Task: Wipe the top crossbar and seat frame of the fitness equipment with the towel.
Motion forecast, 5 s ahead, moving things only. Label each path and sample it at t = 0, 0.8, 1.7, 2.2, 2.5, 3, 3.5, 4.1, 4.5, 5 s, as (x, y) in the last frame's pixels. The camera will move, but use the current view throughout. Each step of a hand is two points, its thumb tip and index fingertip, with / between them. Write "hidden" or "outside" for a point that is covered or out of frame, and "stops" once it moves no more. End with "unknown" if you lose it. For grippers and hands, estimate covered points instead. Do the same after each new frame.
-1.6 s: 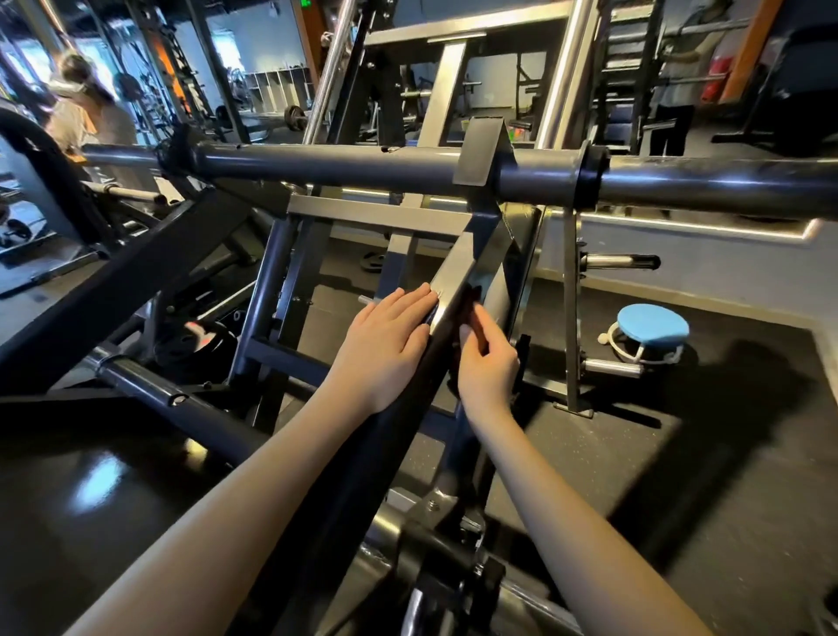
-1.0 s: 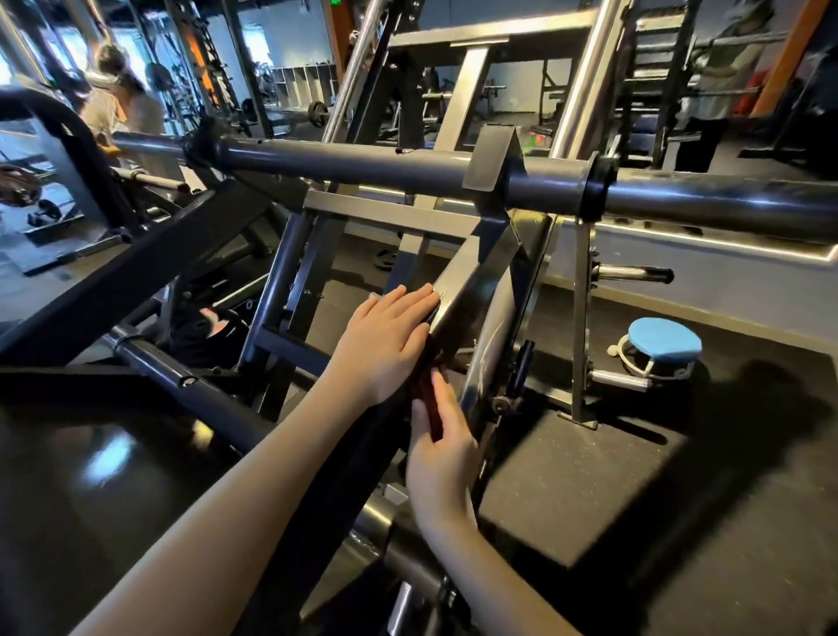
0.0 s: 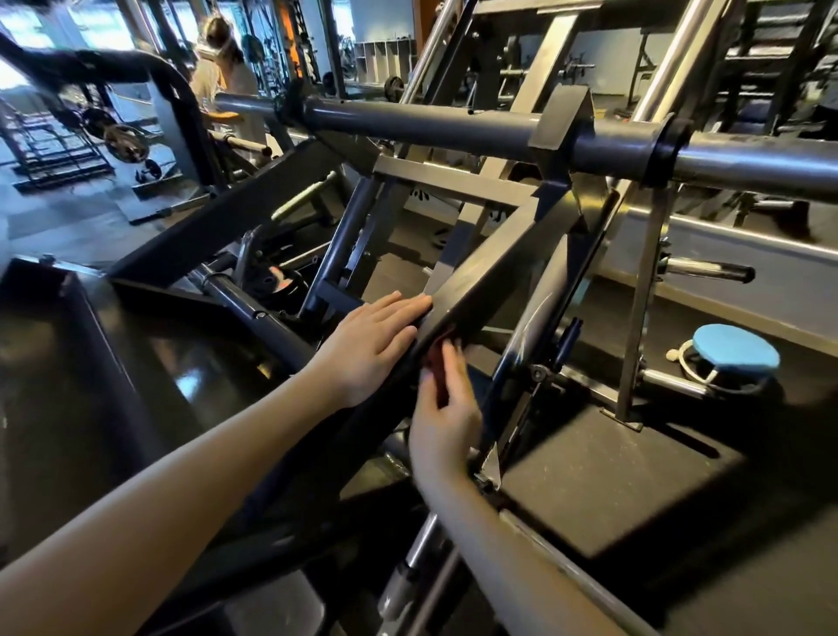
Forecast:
small reddish-brown towel: (437, 365) (495, 290) (473, 245) (453, 278) (470, 245) (451, 283) (427, 301) (441, 295) (433, 308) (411, 353)
left hand: (415, 324)/(432, 295) (417, 323)/(433, 290) (428, 328)/(432, 289) (427, 328)/(431, 289) (426, 328)/(430, 290) (421, 327)/(416, 285) (369, 387)/(361, 338) stops
right hand: (424, 374)/(449, 337) (486, 284)/(506, 256) (475, 245)/(470, 236) (460, 274)/(451, 261) (475, 245)/(471, 236) (454, 285)/(447, 262) (437, 296)/(426, 280) (437, 290)/(432, 270) (408, 305)/(412, 293) (404, 345)/(394, 327)

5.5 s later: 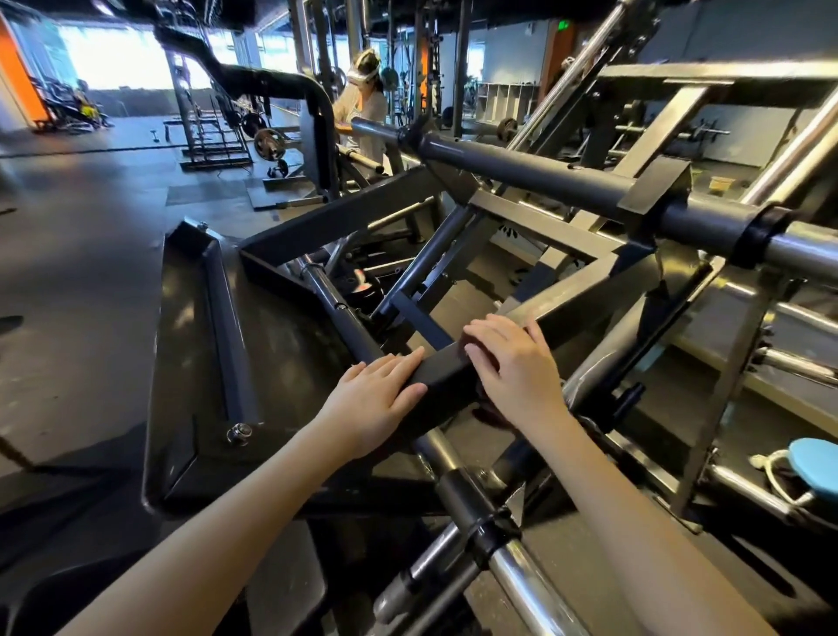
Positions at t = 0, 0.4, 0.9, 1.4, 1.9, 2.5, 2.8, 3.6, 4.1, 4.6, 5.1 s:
small reddish-brown towel: (475, 349) (486, 342) (551, 297) (564, 284) (534, 306) (523, 317) (542, 346) (595, 365) (587, 373) (599, 363) (598, 350)
left hand: (421, 382)/(422, 342) (447, 367)/(451, 328) (483, 362)/(485, 320) (483, 361)/(484, 318) (484, 362)/(486, 317) (483, 363)/(485, 319) (507, 385)/(515, 347) (554, 442)/(548, 416) (566, 438)/(559, 400) (568, 435)/(558, 400) (566, 429)/(558, 399)
right hand: (473, 348)/(469, 331) (486, 336)/(482, 321) (554, 285)/(551, 277) (566, 272)/(564, 266) (536, 298)/(534, 288) (527, 314)/(525, 296) (545, 347)/(547, 324) (584, 395)/(592, 383) (588, 394)/(593, 380) (607, 382)/(612, 368) (601, 368)/(609, 355)

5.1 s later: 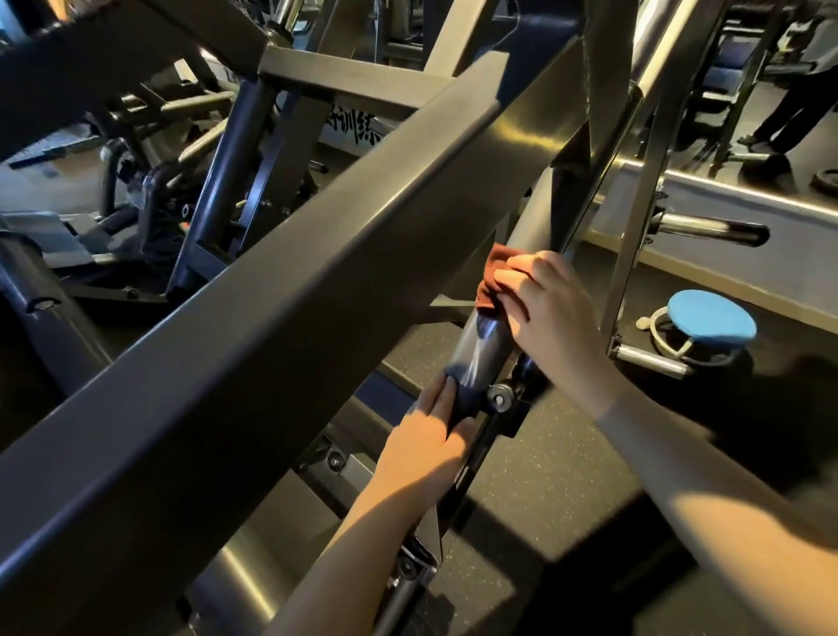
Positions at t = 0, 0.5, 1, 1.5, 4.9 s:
small reddish-brown towel: (496, 274) (468, 332) (466, 362) (468, 326) (474, 321)
left hand: (474, 417)/(453, 367) (470, 409)/(452, 366) (465, 408)/(451, 370) (450, 405)/(436, 380) (447, 405)/(439, 391)
right hand: (507, 303)/(513, 278) (484, 363)/(479, 340) (490, 400)/(472, 372) (483, 359)/(477, 331) (480, 363)/(477, 332)

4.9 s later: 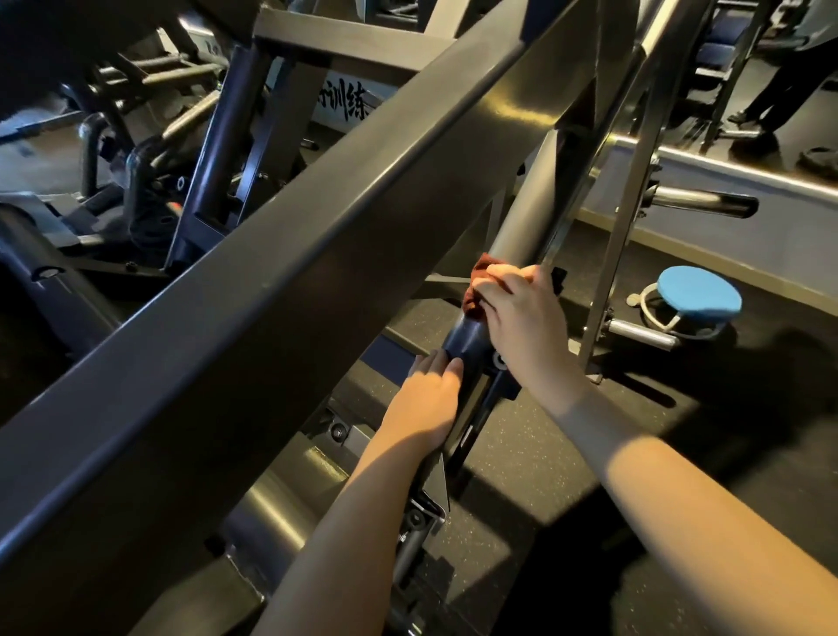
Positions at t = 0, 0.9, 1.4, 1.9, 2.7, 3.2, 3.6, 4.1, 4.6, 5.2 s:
small reddish-brown towel: (481, 282) outside outside outside outside outside outside outside outside outside
left hand: (455, 362)/(446, 352) outside/(455, 599) outside/(462, 583) outside/(462, 574) (435, 632)/(457, 565) outside/(459, 567) outside/(470, 584) outside outside outside
right hand: (486, 322)/(483, 292) outside outside outside outside outside outside outside outside outside

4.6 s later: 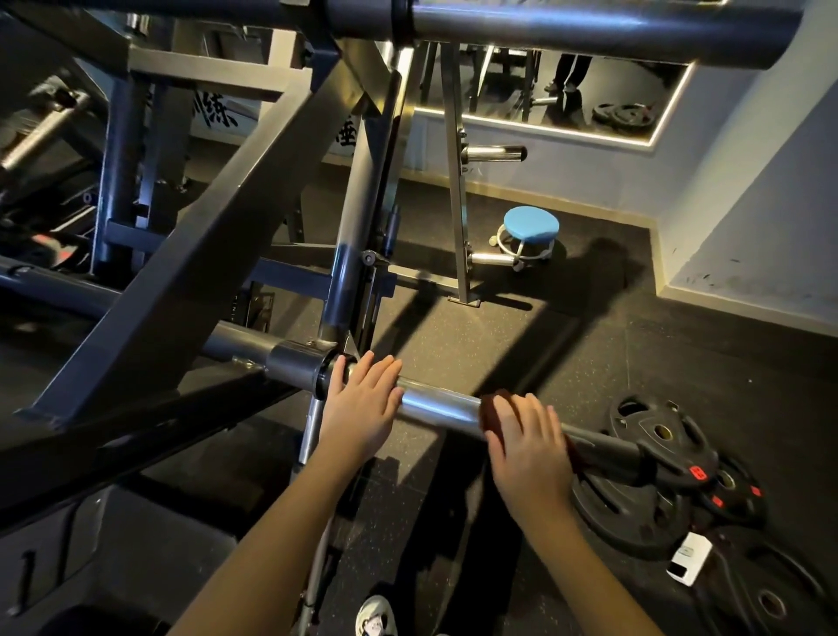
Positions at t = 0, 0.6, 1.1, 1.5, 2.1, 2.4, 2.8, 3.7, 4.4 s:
small reddish-brown towel: (496, 410) (473, 397) (461, 398) (473, 400) (571, 435) (508, 406) (516, 408) (491, 416) (394, 390)
left hand: (398, 386)/(400, 356) (442, 406)/(446, 366) (446, 406)/(446, 367) (448, 407)/(445, 369) (475, 414)/(469, 375) (475, 416)/(471, 375) (476, 414)/(471, 374) (453, 408)/(459, 377) (344, 384)/(329, 344)
right hand: (497, 431)/(510, 404) (465, 423)/(478, 388) (460, 420)/(469, 387) (468, 422)/(474, 386) (572, 455)/(574, 421) (504, 422)/(514, 392) (516, 415)/(518, 396) (496, 440)/(503, 405) (393, 428)/(399, 379)

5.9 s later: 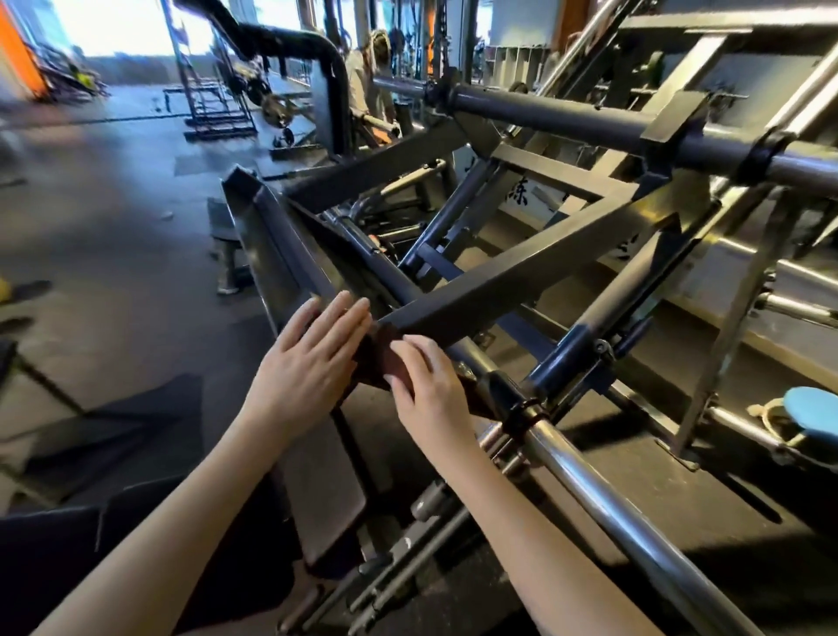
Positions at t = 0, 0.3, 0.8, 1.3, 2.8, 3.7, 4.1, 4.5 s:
small reddish-brown towel: (390, 354) (407, 375) (411, 379) (402, 377) (441, 392) (448, 394) (444, 393) (425, 388)
left hand: (350, 359)/(362, 312) (336, 340)/(351, 299) (336, 339)/(349, 299) (336, 337)/(349, 300) (337, 334)/(348, 298) (339, 336)/(350, 298) stops
right hand: (389, 379)/(394, 348) (399, 393)/(404, 372) (417, 400)/(417, 385) (396, 385)/(398, 371) (433, 403)/(438, 392) (443, 401)/(448, 388) (439, 399)/(444, 386) (417, 396)/(422, 389)

